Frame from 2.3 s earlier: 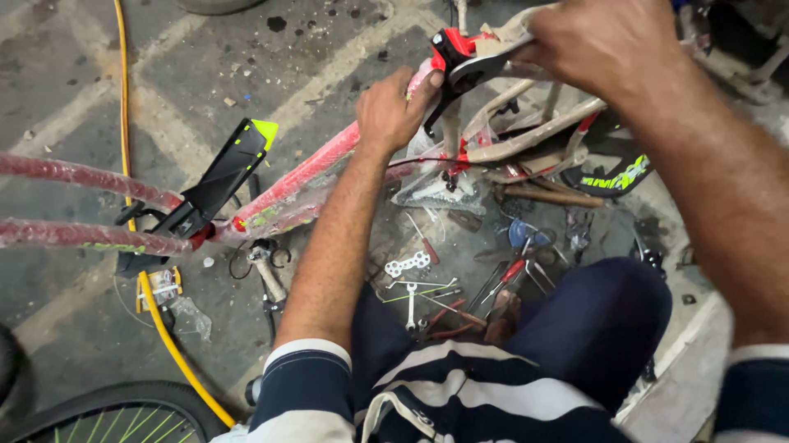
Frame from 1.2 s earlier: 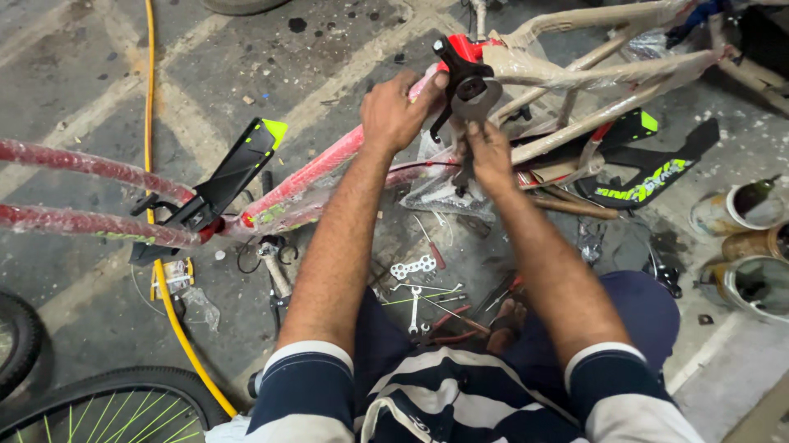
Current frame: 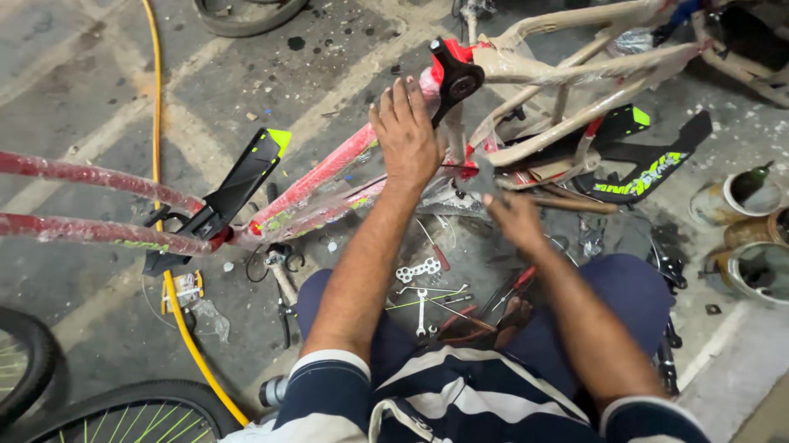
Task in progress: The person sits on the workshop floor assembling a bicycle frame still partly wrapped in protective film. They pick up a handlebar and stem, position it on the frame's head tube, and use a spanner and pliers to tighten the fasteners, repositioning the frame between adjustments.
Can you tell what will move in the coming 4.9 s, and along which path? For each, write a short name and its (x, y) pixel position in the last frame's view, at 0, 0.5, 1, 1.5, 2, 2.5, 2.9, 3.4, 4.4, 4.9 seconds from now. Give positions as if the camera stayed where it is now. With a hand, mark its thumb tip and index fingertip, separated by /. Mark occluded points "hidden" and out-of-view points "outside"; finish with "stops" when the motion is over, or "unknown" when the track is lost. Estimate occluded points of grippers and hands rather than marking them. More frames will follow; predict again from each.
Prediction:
large flat silver spanner: (491, 191) (470, 212) (438, 170) (393, 138) (476, 119) (476, 144) (408, 208) (400, 127) (394, 69) (398, 53)
left hand: (434, 126)/(410, 81) (409, 79)/(409, 46) (381, 148)/(361, 130) (337, 118)/(364, 128) (354, 131)/(361, 136) (393, 178)/(358, 156) (427, 217)/(424, 212) (414, 114)/(431, 130) (434, 81)/(393, 82) (403, 52)/(396, 49)
right hand: (484, 198)/(488, 207) (466, 213)/(469, 232) (444, 163)/(434, 166) (425, 126)/(403, 123) (479, 117)/(484, 119) (476, 152)/(469, 154) (441, 171)/(445, 158) (486, 92)/(522, 55) (486, 106)/(524, 68) (493, 109)/(525, 63)

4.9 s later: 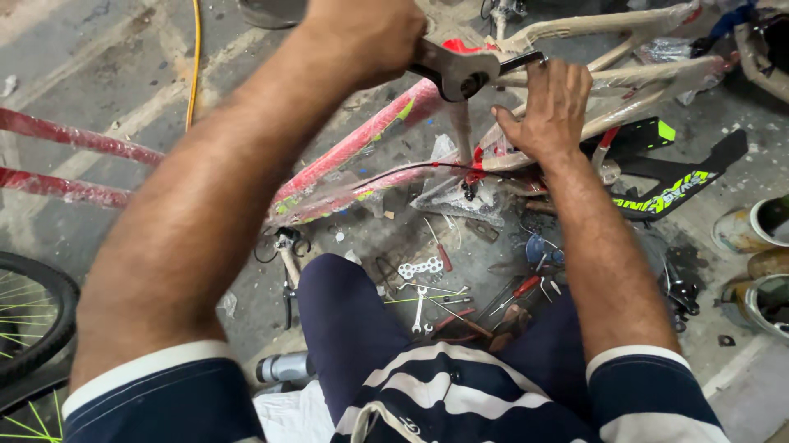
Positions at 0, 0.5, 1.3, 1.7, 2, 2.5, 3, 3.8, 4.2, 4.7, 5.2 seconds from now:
large flat silver spanner: (401, 52) (398, 52) (376, 109) (403, 128) (405, 128) (416, 122) (407, 131) (399, 139) (385, 118) (378, 115) (433, 128)
left hand: (405, 51)/(399, 48) (409, 51)/(398, 48) (400, 109)/(372, 112) (411, 129)/(396, 138) (410, 138)/(394, 136) (426, 112)/(441, 126) (418, 115)/(425, 141) (417, 143)/(402, 138) (406, 119)/(383, 113) (409, 117)/(378, 117) (438, 135)/(429, 137)
right hand: (500, 113)/(533, 68) (500, 112)/(533, 69) (497, 116)/(526, 64) (492, 117)/(527, 64) (502, 123)/(529, 58) (444, 53)/(493, 6) (450, 56)/(477, 51) (500, 40)/(517, 38) (496, 45)/(516, 43) (498, 48)/(518, 43) (498, 54)/(518, 42)

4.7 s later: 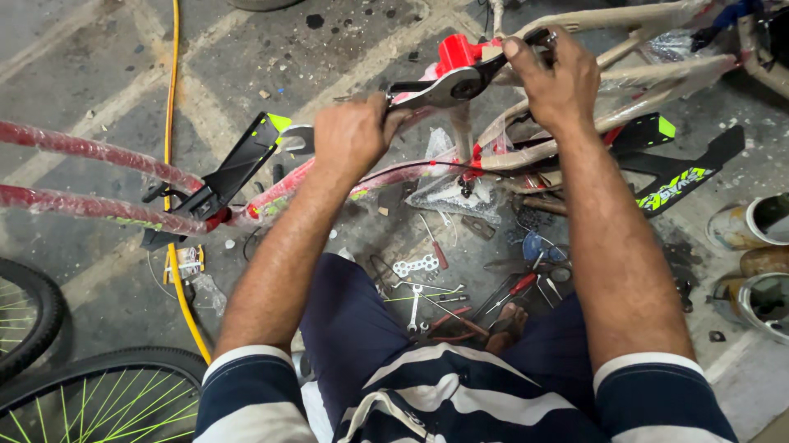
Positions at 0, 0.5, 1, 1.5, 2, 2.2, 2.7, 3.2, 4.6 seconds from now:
large flat silver spanner: (376, 113) (433, 125) (439, 119) (438, 154) (452, 153) (458, 152) (473, 151) (535, 155) (459, 93)
black crank arm: (473, 80) (474, 70) (471, 72) (471, 72) (463, 68) (457, 78) (459, 72) stops
left hand: (409, 116)/(376, 115) (438, 133)/(429, 134) (426, 136)/(428, 140) (445, 85)/(424, 75) (493, 57)/(475, 71) (445, 76)/(451, 88) (459, 109)/(422, 52) (467, 121)/(425, 63) (444, 90)/(428, 53)
right hand: (506, 45)/(526, 38) (506, 51)/(526, 37) (450, 142)/(447, 134) (401, 164)/(398, 149) (432, 156)/(423, 147) (451, 162)/(446, 166) (460, 158)/(461, 148) (523, 170)/(526, 160) (458, 139)/(465, 111)

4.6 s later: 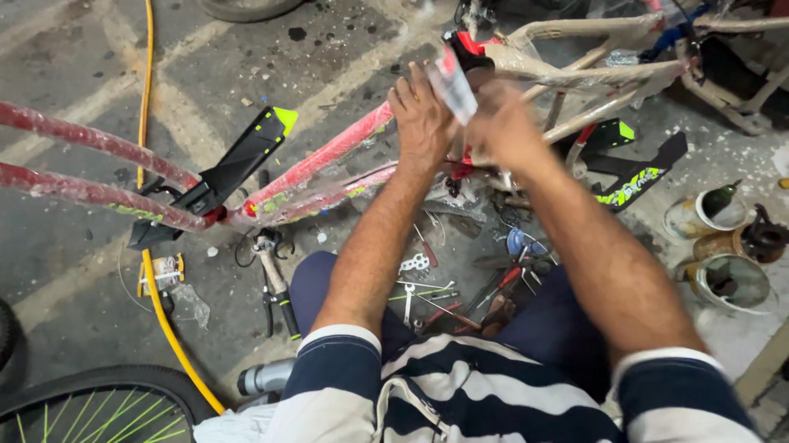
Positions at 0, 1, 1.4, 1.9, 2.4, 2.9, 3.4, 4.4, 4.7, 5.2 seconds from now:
large flat silver spanner: (456, 92) (441, 108) (512, 84) (517, 114) (444, 159) (408, 142) (387, 129) (399, 141) (405, 138) hidden
black crank arm: (471, 64) (476, 61) (474, 75) (473, 74) (480, 70) (490, 64) (487, 60) (487, 56) (492, 49) (521, 5)
left hand: (438, 92)/(425, 58) (430, 102)/(427, 66) (430, 91)/(428, 63) (424, 88)/(422, 73) (441, 66)/(419, 110) (443, 69)/(400, 114) (440, 70)/(401, 105) (439, 80)/(401, 110) (444, 82)/(401, 104) (508, 36)/(502, 56)
right hand: (456, 134)/(461, 109) (443, 134)/(450, 95) (480, 95)/(510, 65) (505, 141)/(510, 116) (443, 168)/(434, 179) (417, 145)/(395, 156) (402, 131)/(370, 134) (408, 139)/(390, 151) (416, 138)/(391, 152) (410, 156)/(404, 166)

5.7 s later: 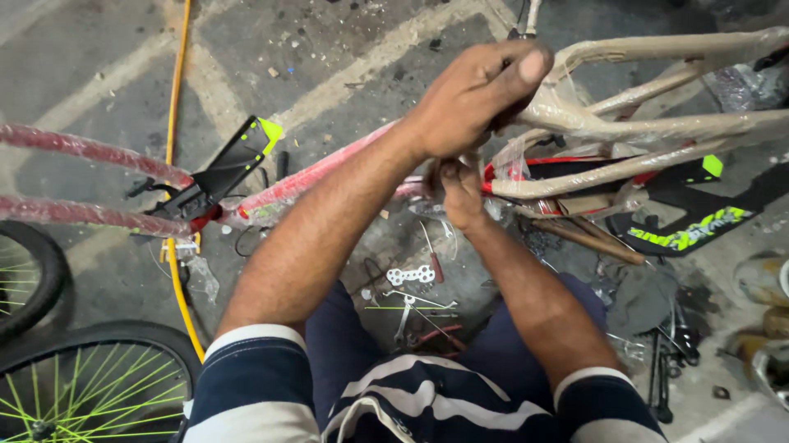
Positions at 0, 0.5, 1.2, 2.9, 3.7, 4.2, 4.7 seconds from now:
red bicycle frame in protective wrap: (444, 150) (444, 150) (444, 150) (429, 150) (403, 186) (365, 177) (376, 207)
black crank arm: (505, 113) (477, 77) (475, 63) hidden hidden (308, 165) (308, 165)
left hand: (535, 63)/(517, 99) (494, 115)/(499, 114) (483, 146)/(490, 126) (144, 191)/(88, 204) (175, 206)/(141, 212) (152, 161)/(121, 172) (426, 226)/(425, 193)
right hand: (450, 165)/(438, 160) (459, 175)/(454, 193) (455, 182)/(452, 165) unknown

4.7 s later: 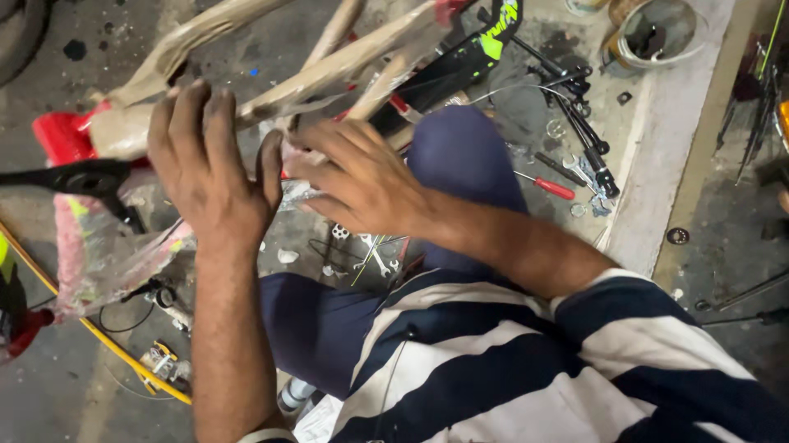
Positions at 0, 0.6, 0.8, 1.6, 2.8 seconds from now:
red bicycle frame in protective wrap: (197, 160) (195, 163) (196, 179) (228, 165) (208, 89)
left hand: (269, 140)/(224, 104) (281, 157)/(231, 149) (264, 184)/(211, 188) (306, 158)/(250, 161) (282, 61)/(251, 44)
right hand: (308, 208)/(297, 166) (468, 143)/(473, 123) (471, 125)/(482, 110) (493, 186)/(497, 165) (503, 177)/(515, 167)

